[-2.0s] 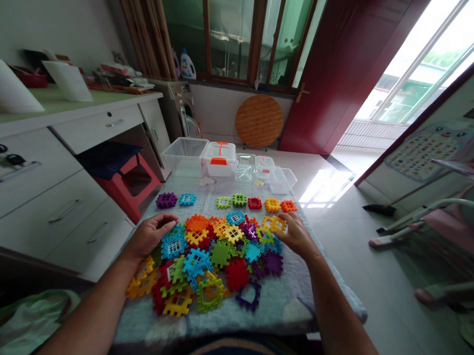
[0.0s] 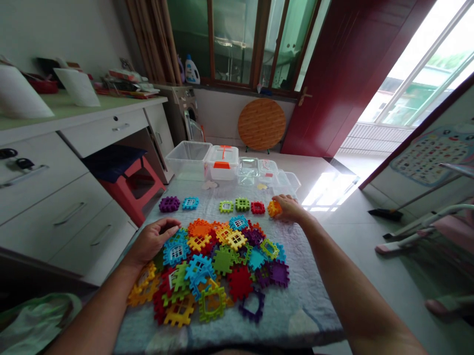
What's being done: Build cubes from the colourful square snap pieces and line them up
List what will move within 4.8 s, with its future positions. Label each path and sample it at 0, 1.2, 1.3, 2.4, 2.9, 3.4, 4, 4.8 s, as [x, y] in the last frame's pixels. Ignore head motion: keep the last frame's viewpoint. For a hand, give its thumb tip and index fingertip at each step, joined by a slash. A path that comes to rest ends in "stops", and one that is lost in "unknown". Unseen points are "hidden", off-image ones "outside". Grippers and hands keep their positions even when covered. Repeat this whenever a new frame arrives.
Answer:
green square frame snap piece: [270, 248] [270, 248] [269, 250] [270, 238] [274, 232] [272, 232] [259, 224] [225, 205]
right hand: [276, 218]/[271, 202] [269, 233]/[269, 234] [267, 237]/[268, 237] [274, 233]/[272, 228] [275, 235]/[273, 227] [273, 239]/[270, 225] [262, 231]/[261, 218] [227, 212]/[224, 200]

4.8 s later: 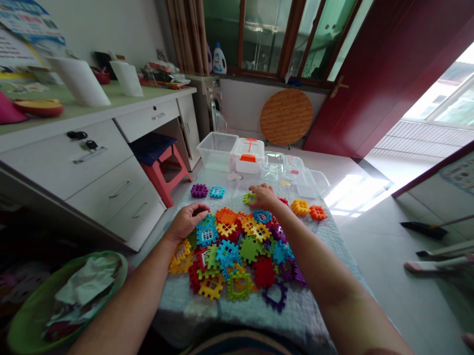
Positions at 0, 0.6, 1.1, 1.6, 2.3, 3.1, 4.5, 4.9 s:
blue window snap piece: [207, 222] [207, 222] [207, 222] [207, 220] [231, 210] [230, 217] stops
blue square snap piece: hidden hidden hidden hidden hidden hidden [205, 220] [212, 211]
left hand: [211, 213]/[210, 212] [208, 209]/[209, 211] [205, 215]/[204, 208] [205, 244]/[213, 227] [229, 202]/[229, 212] [232, 218]/[233, 213] [199, 221]/[205, 219] [205, 211]/[212, 210]
right hand: [251, 204]/[248, 192] [258, 202]/[256, 187] [295, 226]/[293, 222] [294, 227]/[291, 225] stops

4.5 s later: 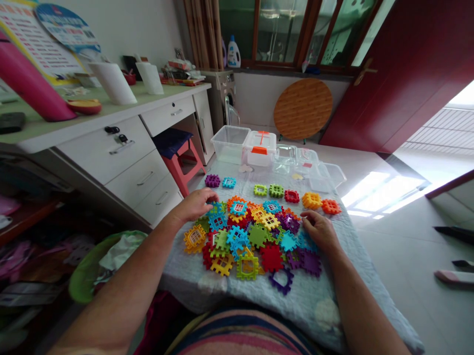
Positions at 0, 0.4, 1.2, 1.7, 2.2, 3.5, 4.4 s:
blue square snap piece: [217, 207] [223, 199] [223, 204] [225, 203] [225, 196] [230, 182] [230, 182]
left hand: [211, 207]/[217, 205] [216, 198]/[223, 197] [221, 213]/[230, 200] [224, 208]/[231, 200] [224, 194]/[231, 191] [231, 212]/[246, 204] unknown

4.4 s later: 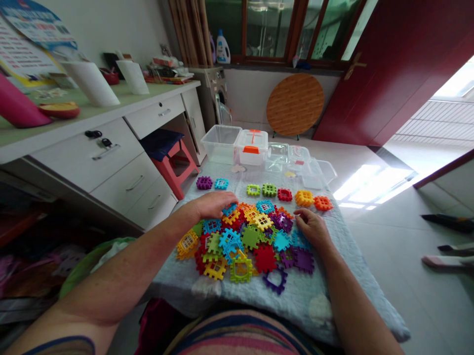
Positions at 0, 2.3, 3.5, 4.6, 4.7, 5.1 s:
solid orange snap piece: hidden [229, 203] [231, 201] [228, 191] [227, 192] [237, 199]

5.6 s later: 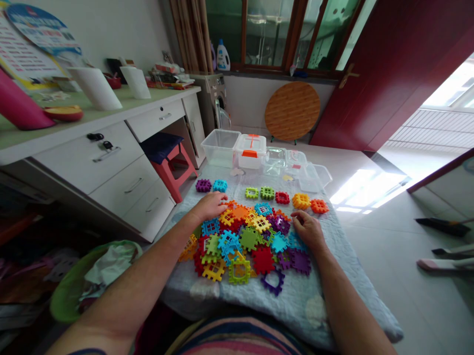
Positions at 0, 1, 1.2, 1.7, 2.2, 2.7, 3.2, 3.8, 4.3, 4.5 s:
solid orange snap piece: [241, 212] [241, 212] [241, 212] [241, 212] [241, 212] [241, 212] [234, 206] [237, 205] [238, 205] [234, 198]
left hand: [226, 207]/[229, 203] [230, 204]/[233, 203] [231, 216]/[238, 212] [239, 214]/[238, 202] [208, 206]/[207, 201] [205, 203]/[205, 204] stops
right hand: [294, 218]/[291, 218] [294, 219]/[291, 218] [293, 218]/[290, 218] [294, 218]/[290, 218] [272, 213]/[268, 209] [242, 213]/[230, 198] [242, 214]/[229, 205] [245, 209]/[237, 202] [246, 209]/[238, 200] [244, 208]/[233, 200]

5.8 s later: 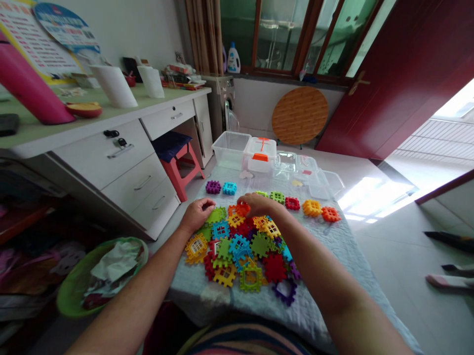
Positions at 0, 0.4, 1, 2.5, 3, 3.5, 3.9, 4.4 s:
solid orange snap piece: [243, 209] [265, 204] [282, 222] [340, 211] [334, 212] stops
right hand: [247, 217]/[238, 206] [269, 215]/[259, 201] [282, 233]/[278, 222] [337, 220]/[333, 207] [332, 222]/[325, 208] [332, 222]/[326, 211] [332, 222]/[327, 204] [294, 232]/[294, 225]

